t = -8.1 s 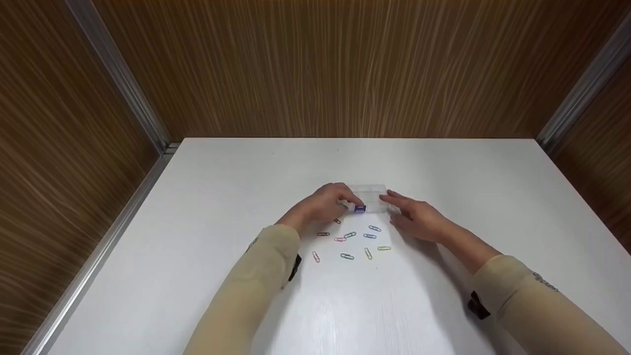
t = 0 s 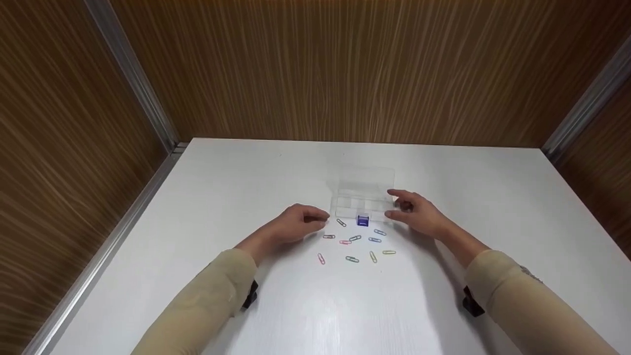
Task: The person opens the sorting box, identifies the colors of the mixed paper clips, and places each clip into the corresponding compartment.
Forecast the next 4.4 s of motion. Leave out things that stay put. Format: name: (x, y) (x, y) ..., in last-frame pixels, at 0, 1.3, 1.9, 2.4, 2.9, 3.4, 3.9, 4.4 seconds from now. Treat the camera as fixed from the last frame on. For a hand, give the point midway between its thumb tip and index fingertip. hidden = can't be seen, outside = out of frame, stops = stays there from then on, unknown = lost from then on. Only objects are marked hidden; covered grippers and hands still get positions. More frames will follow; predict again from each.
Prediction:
black paper clip: (328, 237) (329, 237) (330, 238) (330, 238) (331, 238) (331, 240) (331, 237) (339, 201)
left hand: (332, 219) (333, 235) (332, 235) (331, 236) (332, 236) (335, 237) (337, 232) (342, 199)

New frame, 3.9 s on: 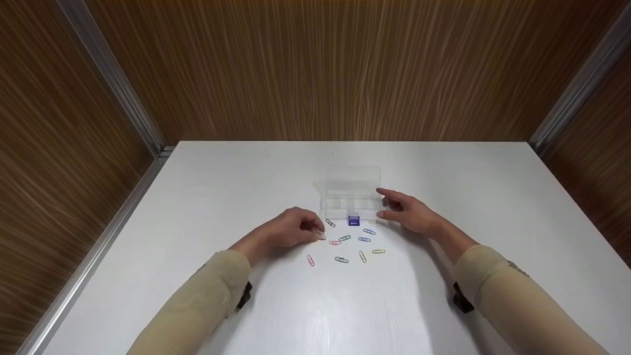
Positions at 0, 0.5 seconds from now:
black paper clip: (320, 238) (327, 201)
left hand: (326, 233) (330, 199)

